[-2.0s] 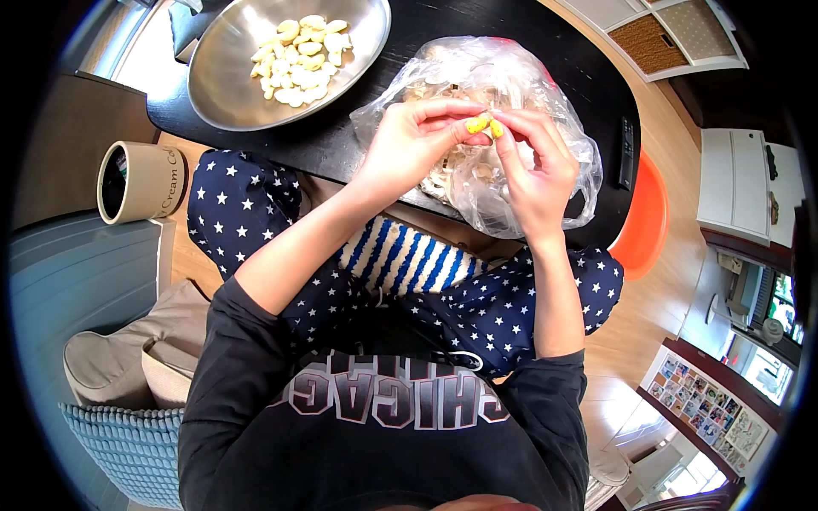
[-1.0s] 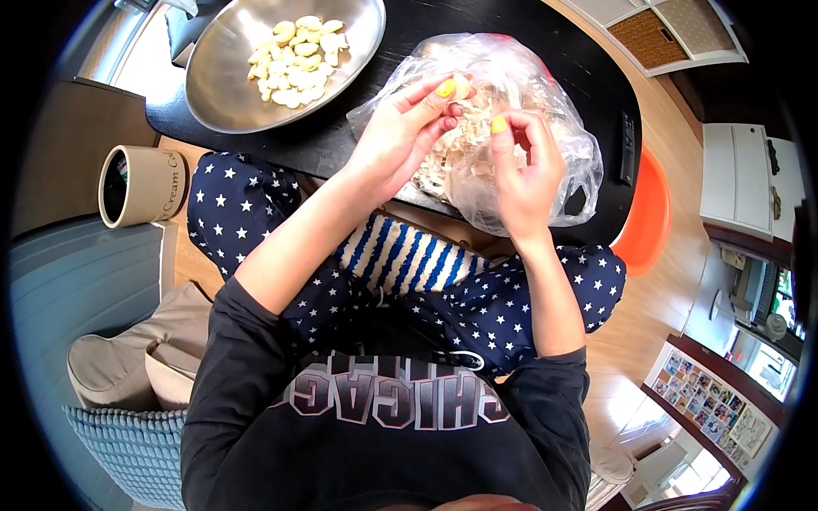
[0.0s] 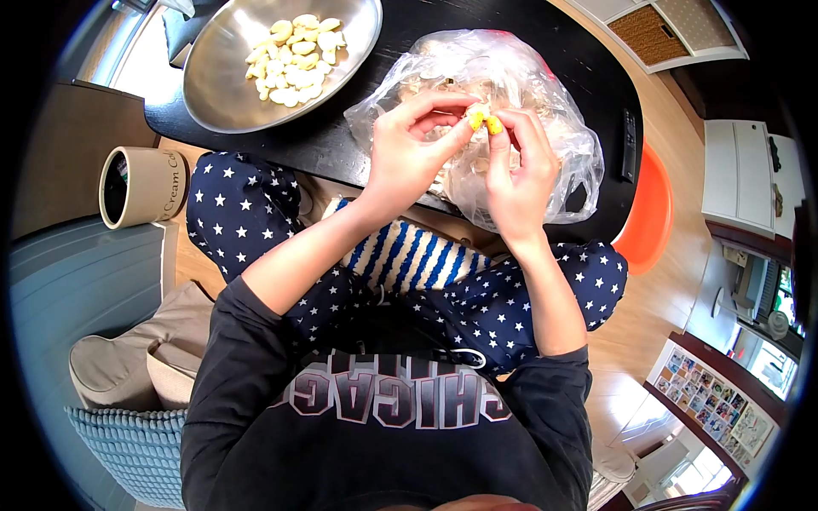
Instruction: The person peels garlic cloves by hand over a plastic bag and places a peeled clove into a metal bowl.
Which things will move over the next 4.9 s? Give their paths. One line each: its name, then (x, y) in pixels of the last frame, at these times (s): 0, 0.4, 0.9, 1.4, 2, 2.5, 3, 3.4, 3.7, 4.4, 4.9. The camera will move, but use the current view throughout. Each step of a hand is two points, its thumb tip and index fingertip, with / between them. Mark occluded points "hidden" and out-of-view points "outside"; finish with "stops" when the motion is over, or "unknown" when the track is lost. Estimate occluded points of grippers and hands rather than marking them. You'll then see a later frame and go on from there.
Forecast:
right hand: (494, 127)/(494, 119) (512, 117)/(507, 122) (491, 129)/(493, 116) (490, 133)/(497, 123) (508, 120)/(510, 117) (502, 129)/(502, 124) (490, 131)/(491, 123) (492, 132)/(496, 127) (488, 134)/(491, 128) (497, 126)/(496, 116) (494, 134)/(496, 121)

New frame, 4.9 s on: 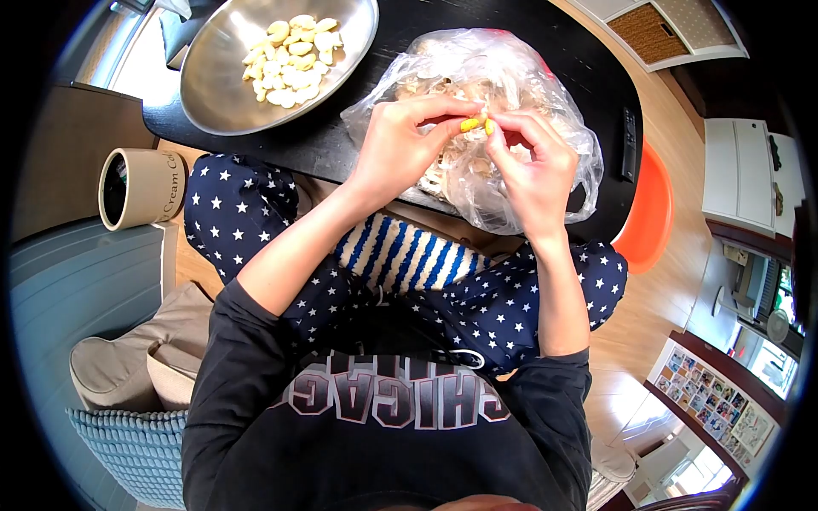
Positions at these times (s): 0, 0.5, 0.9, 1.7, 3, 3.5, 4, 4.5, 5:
garlic clove: (483, 119) (484, 112) (481, 105) (487, 113) (487, 117) (486, 122) (490, 112) (492, 126) (471, 96)
left hand: (460, 122)/(473, 107) (470, 119)/(479, 97) (467, 113)/(472, 90) (474, 124)/(480, 99) (471, 123)/(477, 112) (467, 127)/(476, 118) (466, 120)/(477, 105) (475, 130)/(484, 117) (448, 103)/(464, 95)
right hand: (491, 134)/(493, 121) (499, 123)/(498, 118) (501, 121)/(503, 109) (510, 123)/(515, 119) (501, 125)/(495, 113) (496, 131)/(493, 123) (505, 123)/(504, 109) (505, 123)/(503, 116) (496, 125)/(498, 114)

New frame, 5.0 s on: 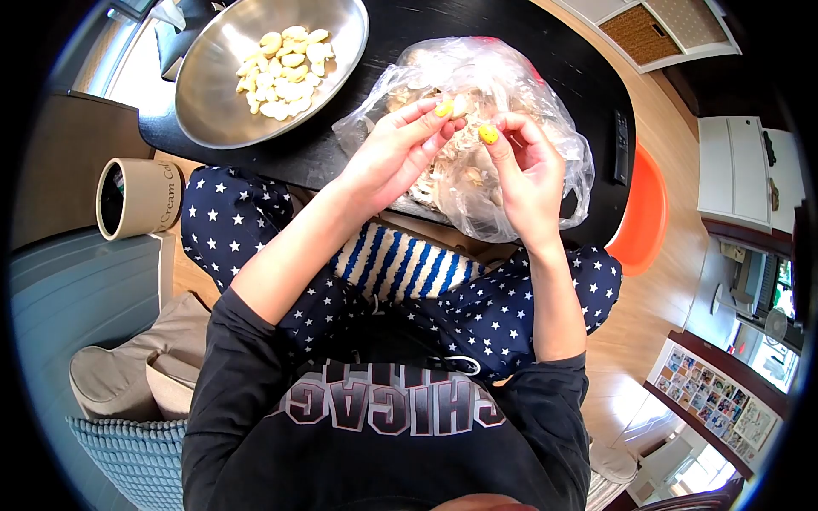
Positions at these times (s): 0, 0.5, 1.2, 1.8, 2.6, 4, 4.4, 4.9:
garlic clove: (459, 106) (474, 133) (453, 104) (456, 113) (465, 128) (470, 130) (482, 131) (474, 132)
left hand: (437, 114)/(453, 105) (451, 132)/(471, 124) (432, 109)/(451, 104) (434, 116)/(453, 108) (448, 128)/(468, 116) (466, 141)/(481, 116) (468, 144)/(483, 124) (473, 147)/(480, 120)
right hand: (484, 135)/(486, 123) (488, 138)/(490, 123) (480, 145)/(483, 135) (467, 142)/(475, 123) (482, 133)/(484, 121) (486, 133)/(490, 125) (499, 127)/(501, 120) (492, 130)/(495, 123)

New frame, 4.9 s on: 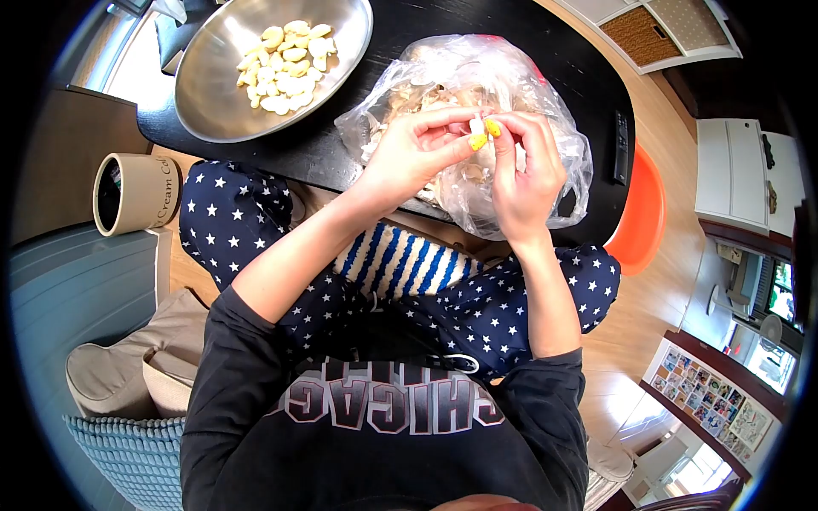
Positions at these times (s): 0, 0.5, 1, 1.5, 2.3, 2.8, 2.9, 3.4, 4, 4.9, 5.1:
garlic clove: (478, 129) (485, 132) (490, 138) (494, 145) (475, 126) (492, 157) (494, 161) (478, 124) (475, 119) (479, 129) (479, 129)
left hand: (477, 144)/(484, 117) (481, 151)/(488, 107) (484, 158)/(489, 109) (489, 164)/(494, 118) (474, 139)/(471, 98) (487, 167)/(482, 110) (487, 171)/(485, 114) (472, 137)/(482, 103) (466, 126)/(481, 102) (464, 136)/(482, 111) (464, 135)/(482, 110)
right hand: (496, 128)/(499, 120) (516, 120)/(519, 114) (526, 118)/(527, 114) (538, 114)/(538, 113) (500, 122)/(503, 115) (495, 121)/(497, 108) (495, 124)/(496, 108) (505, 126)/(503, 123) (491, 131)/(492, 117) (490, 143)/(499, 133) (488, 143)/(498, 133)

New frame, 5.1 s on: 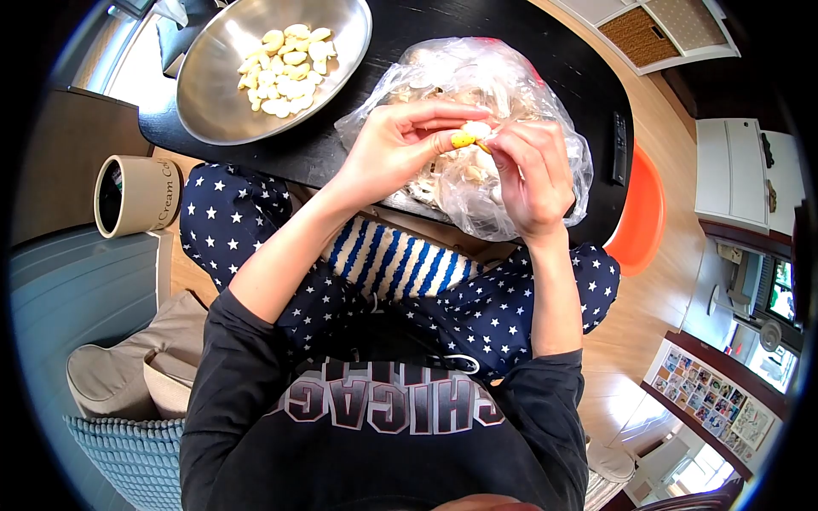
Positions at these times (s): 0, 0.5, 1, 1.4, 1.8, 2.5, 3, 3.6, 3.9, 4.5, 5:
garlic clove: (477, 130) (481, 129) (457, 100) (468, 116) (474, 117) (481, 127) (478, 127) (476, 126) (471, 125) (433, 99) (437, 105)
left hand: (462, 137)/(479, 112) (469, 141)/(487, 116) (446, 107)/(461, 85) (455, 122)/(469, 102) (459, 124)/(469, 89) (460, 128)/(471, 98) (463, 130)/(472, 101) (459, 130)/(472, 106) (456, 131)/(468, 114) (415, 97)/(437, 89) (427, 104)/(445, 87)
right hand: (485, 145)/(495, 134) (489, 145)/(499, 137) (492, 131)/(496, 122) (482, 134)/(484, 119) (485, 148)/(479, 122) (488, 157)/(484, 129) (489, 160)/(485, 136) (486, 155)/(484, 132) (478, 160)/(471, 134) (472, 150)/(468, 131) (487, 127)/(485, 112)

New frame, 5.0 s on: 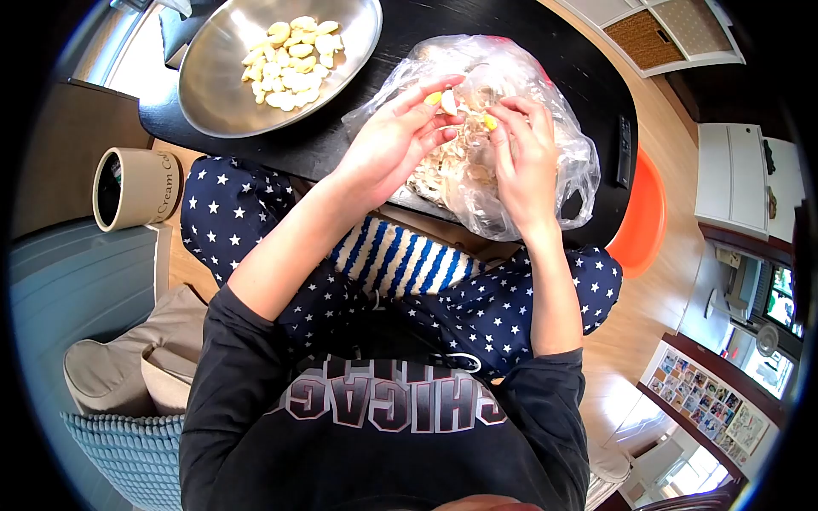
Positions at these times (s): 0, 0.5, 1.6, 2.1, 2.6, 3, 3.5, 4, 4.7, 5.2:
garlic clove: (449, 102) (473, 119) (471, 115) (481, 123) (477, 117) (483, 121) (486, 124) (468, 101) hidden hidden
left hand: (439, 101)/(457, 85) (452, 113)/(469, 104) (446, 111)/(466, 106) (456, 118)/(476, 109) (458, 115)/(472, 102) (461, 121)/(476, 107) (466, 124)/(480, 110) (464, 115)/(433, 40) (285, 25)/outside (468, 205)/(465, 196)
right hand: (498, 127)/(496, 111) (487, 134)/(494, 116) (493, 139)/(501, 131) (498, 131)/(498, 120) (513, 125)/(513, 118) (496, 133)/(502, 118) (490, 140)/(498, 129) (500, 127)/(500, 123) (511, 127)/(504, 109) (486, 184)/(481, 166)

